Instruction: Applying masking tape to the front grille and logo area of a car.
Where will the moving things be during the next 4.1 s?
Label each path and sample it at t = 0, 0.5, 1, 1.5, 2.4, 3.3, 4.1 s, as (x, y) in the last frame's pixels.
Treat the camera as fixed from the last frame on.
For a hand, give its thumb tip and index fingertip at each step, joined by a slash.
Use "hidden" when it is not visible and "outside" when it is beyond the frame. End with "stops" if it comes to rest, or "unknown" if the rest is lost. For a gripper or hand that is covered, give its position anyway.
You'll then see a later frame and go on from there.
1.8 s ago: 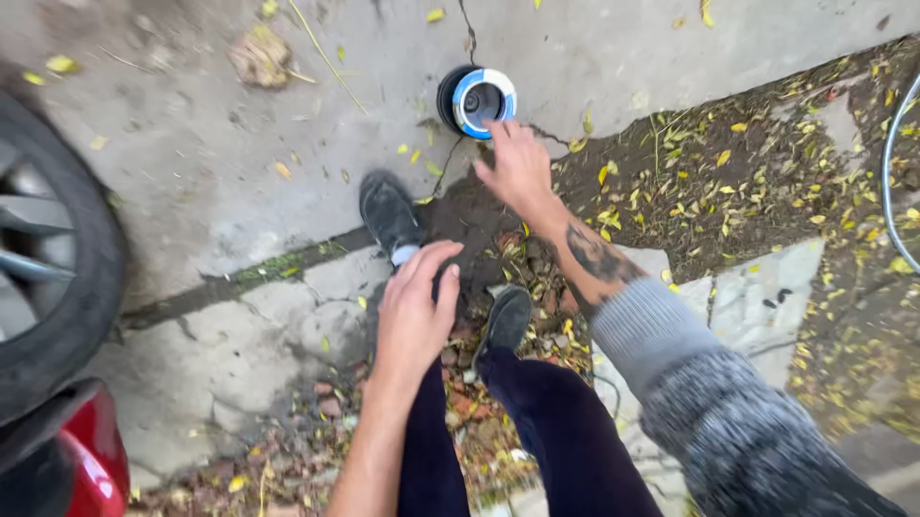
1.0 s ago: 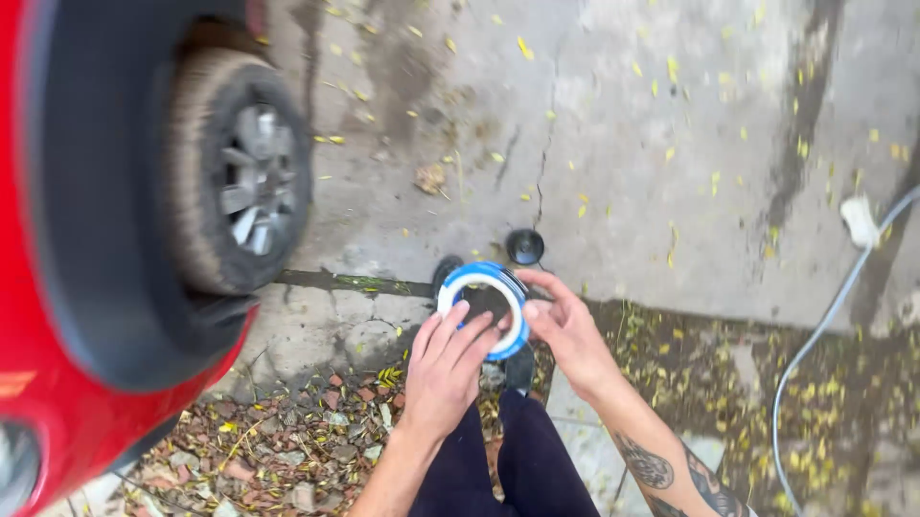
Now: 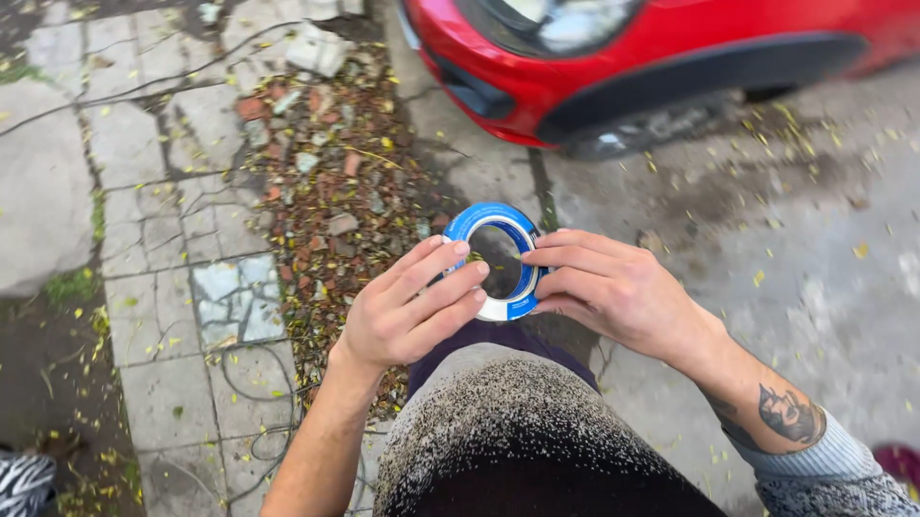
roll of white masking tape: (493, 261) (262, 129) outside outside outside outside outside
blue plastic tape wrapper: (496, 258) (247, 116) outside outside outside outside outside
left hand: (470, 304)/(476, 292) (231, 163)/(224, 138) outside outside outside outside outside
right hand: (540, 311)/(538, 285) (330, 161)/(302, 142) outside outside outside outside outside

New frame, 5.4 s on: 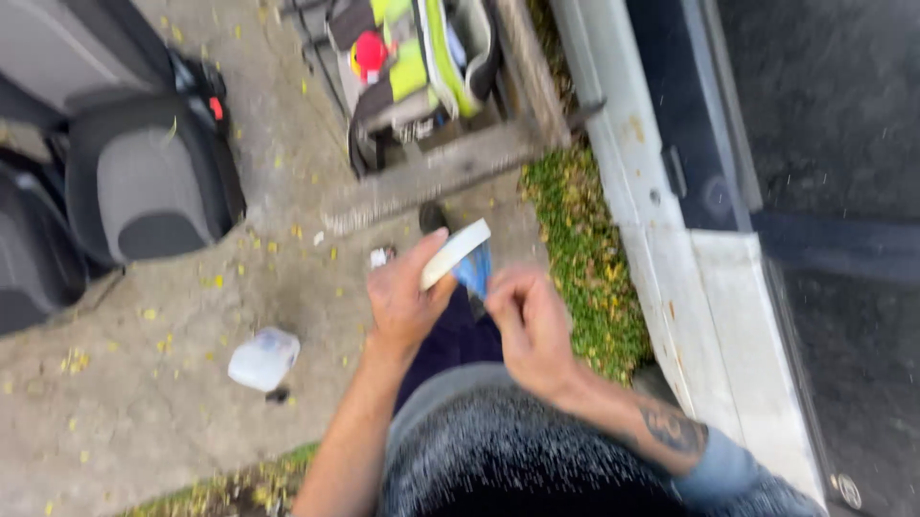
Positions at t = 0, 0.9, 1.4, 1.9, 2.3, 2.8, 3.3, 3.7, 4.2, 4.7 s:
roll of white masking tape: (454, 254) (390, 183) (368, 309) (406, 490) outside outside outside outside outside outside
blue plastic tape wrapper: (474, 273) (445, 164) (432, 132) (492, 114) hidden hidden hidden hidden hidden hidden
left hand: (459, 263)/(439, 234) (338, 193)/(363, 179) (359, 338)/(372, 320) (415, 495)/(416, 481) outside outside outside outside outside outside
right hand: (498, 282)/(506, 282) (496, 216)/(493, 205) (468, 135)/(459, 122) (424, 140)/(414, 126) outside outside outside outside outside outside

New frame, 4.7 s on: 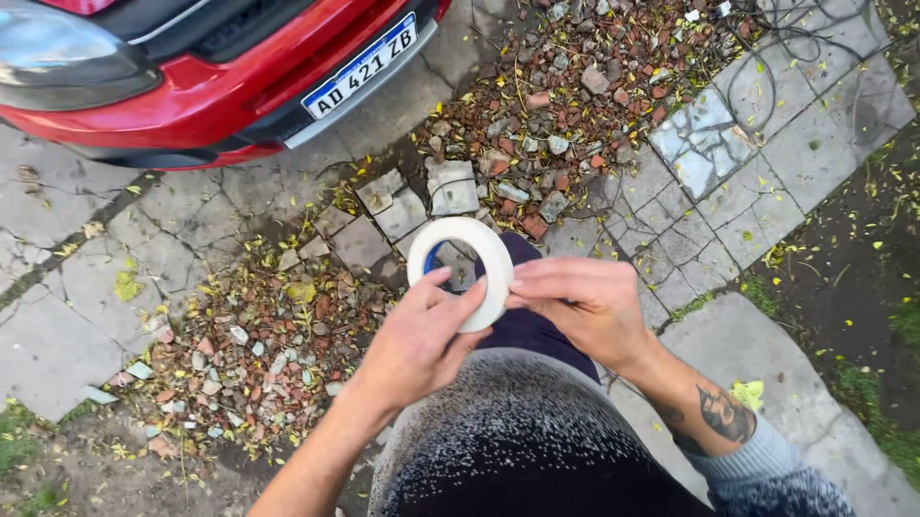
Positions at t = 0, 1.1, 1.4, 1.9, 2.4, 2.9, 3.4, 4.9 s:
roll of white masking tape: (460, 273) outside outside outside outside outside outside (441, 26)
left hand: (484, 335)/(487, 280) (553, 64)/(526, 2) (535, 47)/outside (516, 37)/outside (492, 26)/outside (476, 37)/outside (474, 32)/outside (465, 15)/(434, 11)
right hand: (517, 301)/(517, 283) outside outside outside outside outside outside outside

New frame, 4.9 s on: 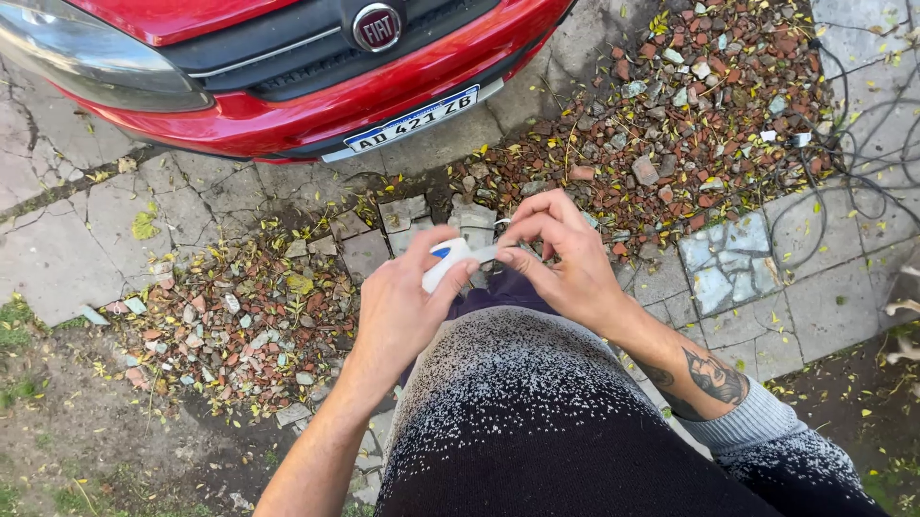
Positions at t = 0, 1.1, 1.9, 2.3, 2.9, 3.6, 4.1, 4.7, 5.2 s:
roll of white masking tape: (447, 263) (503, 265) (474, 260) (440, 263) (450, 260) outside outside stops
left hand: (471, 267)/(447, 239) (521, 266)/(517, 255) (491, 258)/(490, 253) (425, 239)/(445, 238) (432, 277)/(435, 253) (537, 0)/outside outside outside outside
right hand: (501, 254)/(509, 234) (626, 205)/(646, 163) (523, 287)/(529, 277) (573, 220)/(576, 213) (482, 275)/(489, 222) outside outside outside outside

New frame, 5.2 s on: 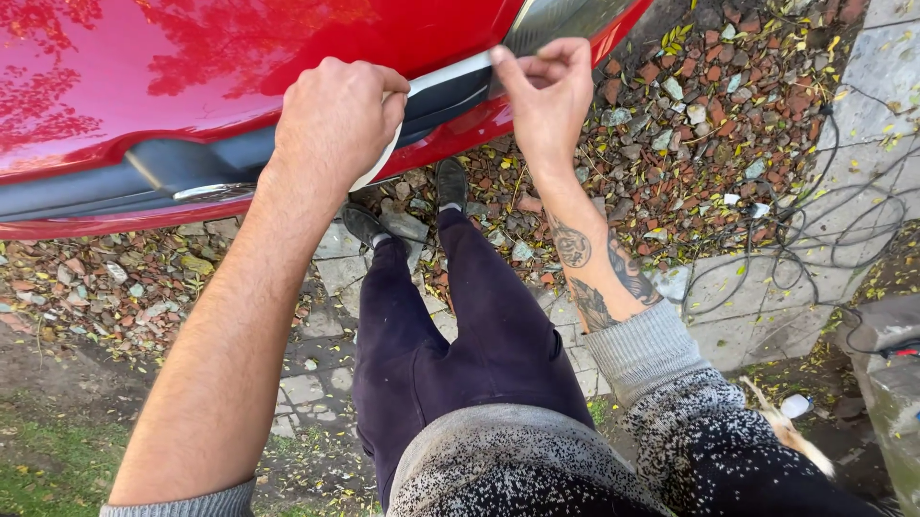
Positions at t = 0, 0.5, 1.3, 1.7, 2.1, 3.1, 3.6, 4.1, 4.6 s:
roll of white masking tape: (374, 144) (368, 141) (370, 137) (362, 149) (386, 189) outside outside (462, 505) (539, 449)
left hand: (393, 97)/(395, 89) (393, 95)/(397, 83) (399, 96)/(394, 83) (396, 108)/(391, 97) (422, 182)/(410, 166) outside outside outside (500, 472)/(508, 478)
right hand: (494, 58)/(528, 59) (494, 78)/(508, 55) (490, 59)/(478, 58) (487, 75)/(485, 71) (497, 160)/(496, 138) outside outside (763, 369)/(790, 366) (709, 342)/(777, 293)

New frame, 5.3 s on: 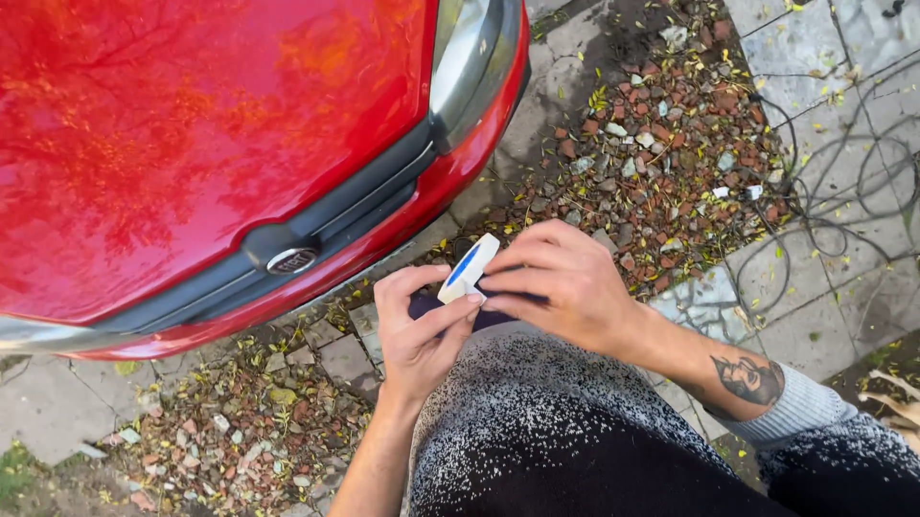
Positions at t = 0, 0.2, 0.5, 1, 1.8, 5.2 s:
roll of white masking tape: (469, 269) (453, 282) (433, 286) (422, 259) (358, 175) (366, 191)
left hand: (476, 313)/(477, 298) (474, 314)/(471, 298) (466, 333)/(422, 310) (433, 269)/(419, 248) (366, 157)/(374, 145) (382, 164)/(382, 158)
right hand: (492, 308)/(490, 283) (488, 315)/(484, 300) (466, 304)/(467, 292) (468, 187)/(472, 184) (420, 127)/(423, 129) unknown

